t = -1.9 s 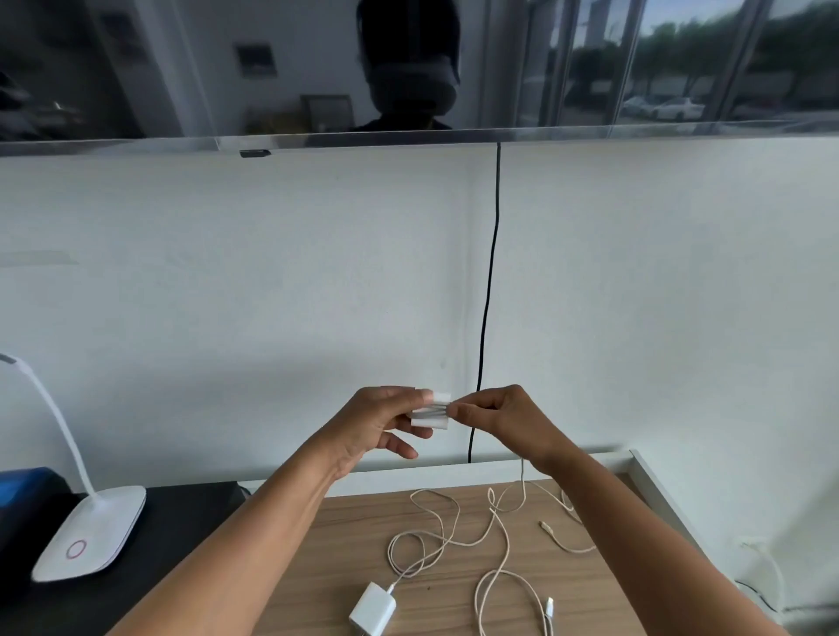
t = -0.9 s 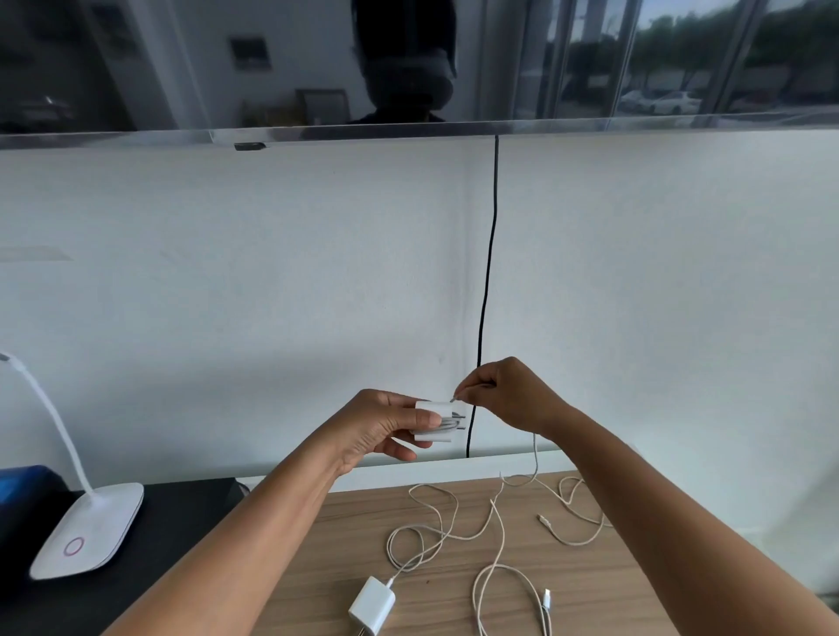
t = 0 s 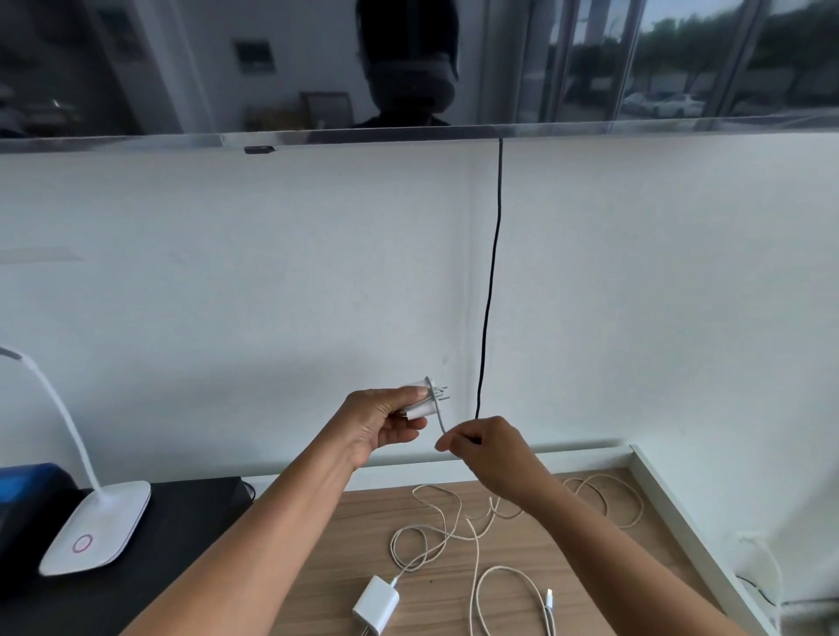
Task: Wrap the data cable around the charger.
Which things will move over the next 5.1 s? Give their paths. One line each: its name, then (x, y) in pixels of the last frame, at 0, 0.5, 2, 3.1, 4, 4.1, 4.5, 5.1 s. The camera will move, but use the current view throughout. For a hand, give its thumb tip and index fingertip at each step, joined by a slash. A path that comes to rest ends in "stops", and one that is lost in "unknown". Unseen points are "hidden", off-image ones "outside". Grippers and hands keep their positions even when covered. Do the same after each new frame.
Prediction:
small white charger with white data cable: (421, 399) (435, 425) (434, 415) (417, 396) (414, 393) (416, 395) (428, 418) (416, 410)
left hand: (428, 393)/(426, 400) (439, 417)/(438, 425) (438, 402)/(437, 414) (417, 387)/(415, 397) (413, 383)/(415, 391) (415, 385)/(415, 392) (428, 405)/(437, 413) (417, 399)/(414, 401)
right hand: (453, 437)/(435, 448) (456, 432)/(466, 449) (454, 427)/(455, 445) (447, 427)/(435, 434) (444, 429)/(433, 438) (444, 427)/(435, 437) (453, 413)/(450, 421) (435, 385)/(434, 390)

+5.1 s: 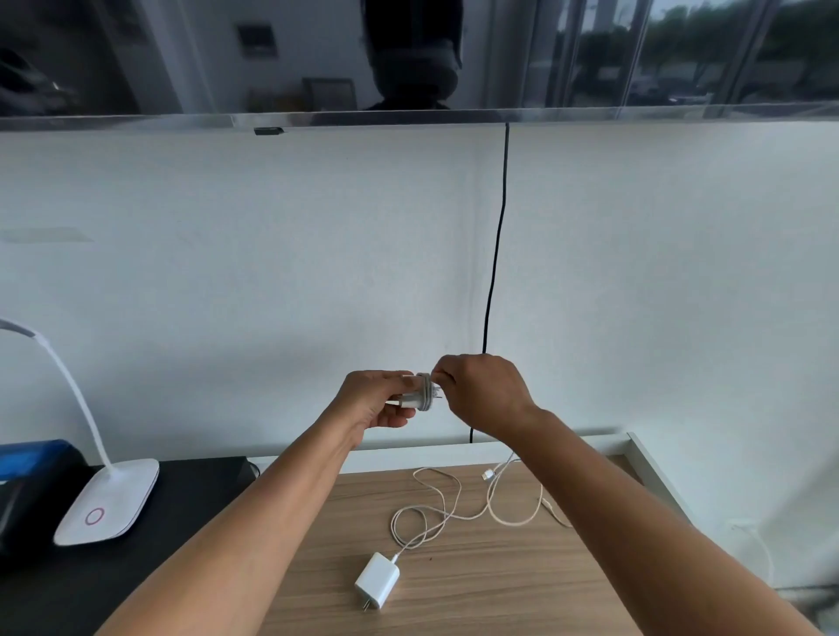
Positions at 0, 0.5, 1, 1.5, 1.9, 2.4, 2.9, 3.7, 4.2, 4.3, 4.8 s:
small white charger with white data cable: (419, 392) (418, 376) (436, 409) (434, 403) (414, 363) (437, 385) (440, 408) (433, 367) (447, 411) (444, 410) (428, 371)
left hand: (420, 381)/(417, 383) (419, 366)/(419, 378) (437, 396)/(438, 403) (436, 395)/(424, 390) (413, 355)/(410, 361) (432, 370)/(432, 383) (437, 398)/(432, 396) (424, 360)/(423, 368) (440, 398)/(439, 398) (439, 398)/(437, 397) (425, 364)/(418, 366)
right hand: (438, 368)/(437, 372) (442, 414)/(435, 418) (458, 385)/(448, 387) (445, 372)/(445, 379) (443, 401)/(440, 411) (451, 397)/(452, 407) (463, 352)/(459, 359) (445, 404)/(435, 410) (460, 382)/(454, 386) (458, 372)/(455, 377) (443, 376)/(442, 381)

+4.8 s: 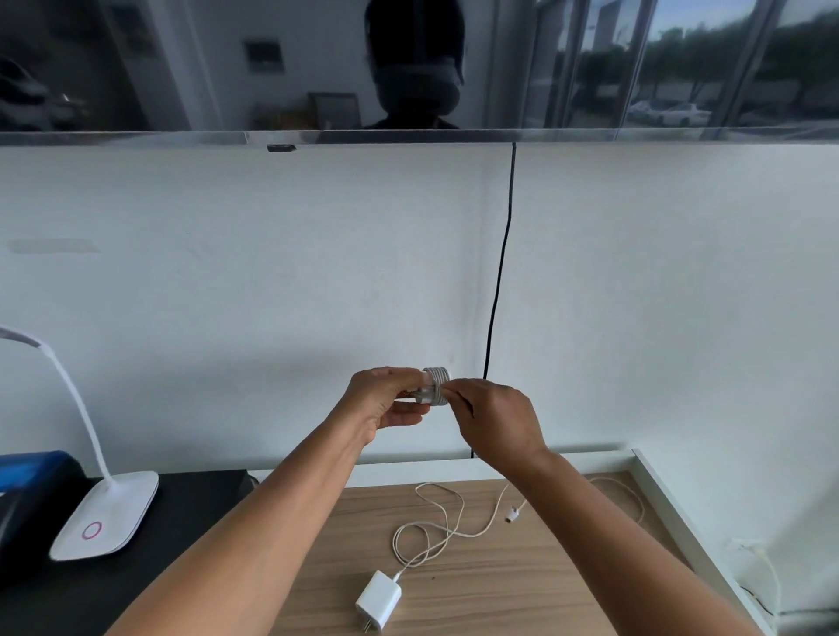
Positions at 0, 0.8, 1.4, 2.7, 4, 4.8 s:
small white charger with white data cable: (434, 386) (459, 413) (447, 411) (444, 427) (412, 388) (416, 398)
left hand: (431, 378)/(424, 381) (449, 399)/(450, 406) (443, 402)/(437, 400) (435, 411)/(435, 416) (410, 381)/(422, 378) (415, 400)/(430, 393)
right hand: (450, 391)/(448, 396) (479, 416)/(466, 413) (460, 376)/(452, 382) (461, 401)/(453, 410) (454, 397)/(437, 385) (456, 369)/(441, 363)

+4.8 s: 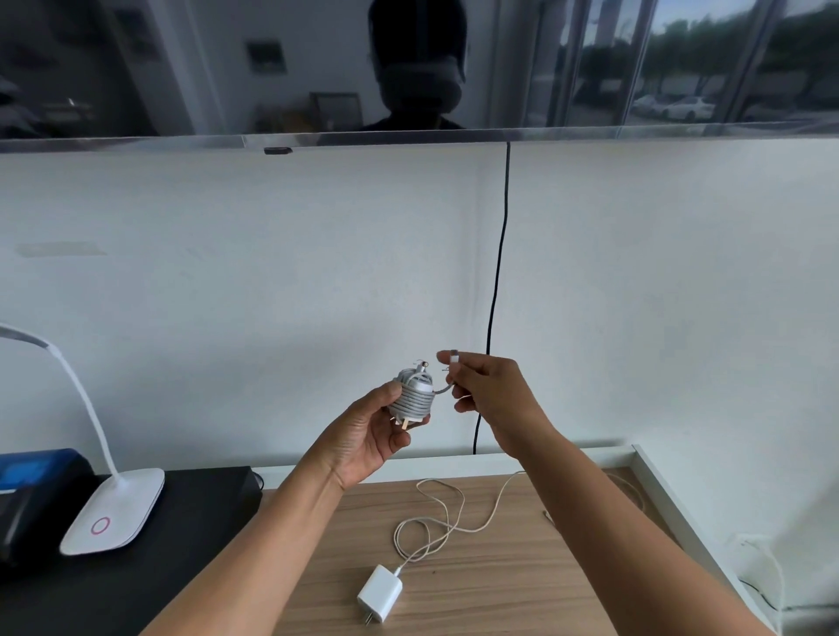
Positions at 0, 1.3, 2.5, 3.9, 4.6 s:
small white charger with white data cable: (413, 395) (419, 411) (421, 413) (439, 416) (453, 421)
left hand: (410, 396)/(427, 390) (426, 406)/(431, 389) (424, 414)/(430, 393) (441, 417)/(436, 396) (455, 419)/(452, 399)
right hand: (452, 365)/(437, 359) (435, 386)/(432, 394) (444, 394)/(453, 396) (458, 400)/(450, 394) (471, 404)/(460, 397)

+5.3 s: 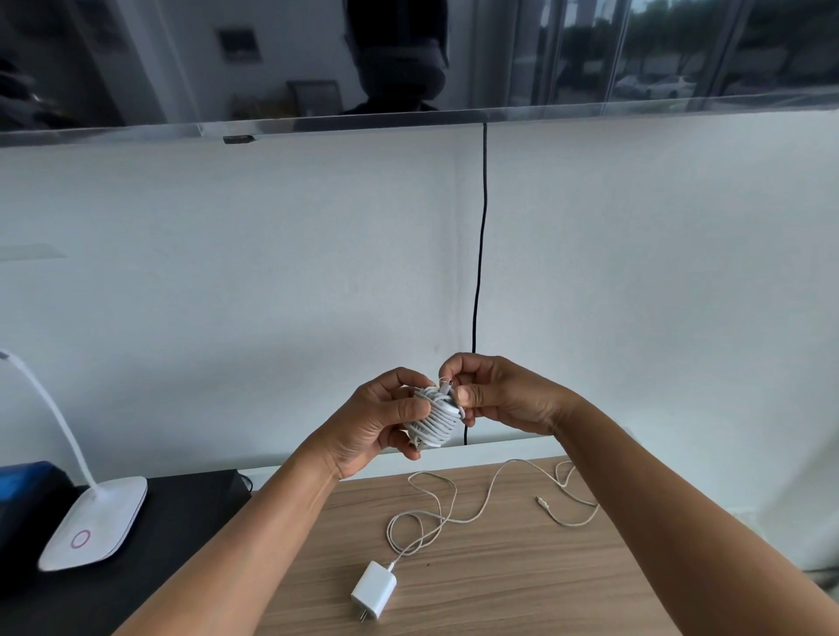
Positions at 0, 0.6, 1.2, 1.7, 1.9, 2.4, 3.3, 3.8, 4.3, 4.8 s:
small white charger with white data cable: (434, 416) (435, 414) (437, 401) (429, 394) (433, 394) (432, 401) (435, 399) (442, 403) (444, 426) (441, 436)
left hand: (437, 414)/(437, 392) (444, 405)/(447, 386) (443, 387)/(455, 378) (435, 387)/(441, 371) (437, 387)/(448, 370) (433, 395)/(447, 376) (435, 388)/(449, 370) (444, 402)/(449, 379) (448, 434)/(436, 390) (449, 443)/(440, 414)
right hand: (451, 397)/(440, 387) (450, 394)/(444, 388) (451, 377)/(443, 386) (443, 372)/(443, 367) (446, 371)/(441, 370) (443, 381)/(452, 378) (445, 367)/(450, 374) (453, 348)/(457, 387) (457, 405)/(460, 408) (453, 404)/(455, 408)

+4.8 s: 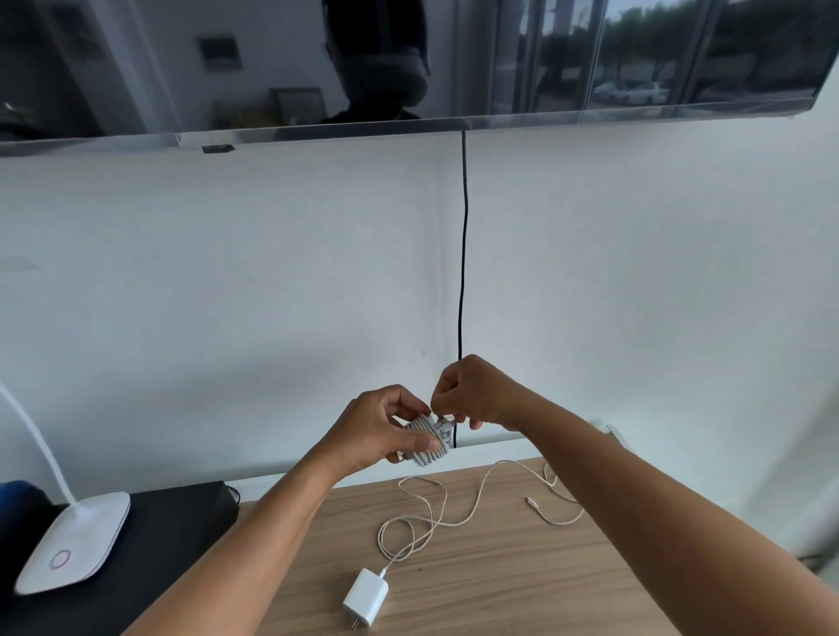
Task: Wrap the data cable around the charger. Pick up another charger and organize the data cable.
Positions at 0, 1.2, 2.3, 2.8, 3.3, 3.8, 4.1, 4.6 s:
small white charger with white data cable: (429, 439) (424, 422) (442, 435) (468, 473) (486, 531) (488, 560) stops
left hand: (436, 446)/(427, 417) (438, 429)/(432, 397) (451, 438)/(444, 411) (474, 469)/(465, 450) (492, 543)/(484, 521) (492, 556)/(479, 547) (475, 548)/(462, 538) (364, 594)/(357, 575)
right hand: (439, 407)/(442, 411) (450, 401)/(444, 409) (476, 402)/(459, 405) (494, 434)/(483, 438) (492, 522)/(492, 508) (499, 557)/(495, 542) (492, 552)/(496, 530) (415, 555)/(387, 543)

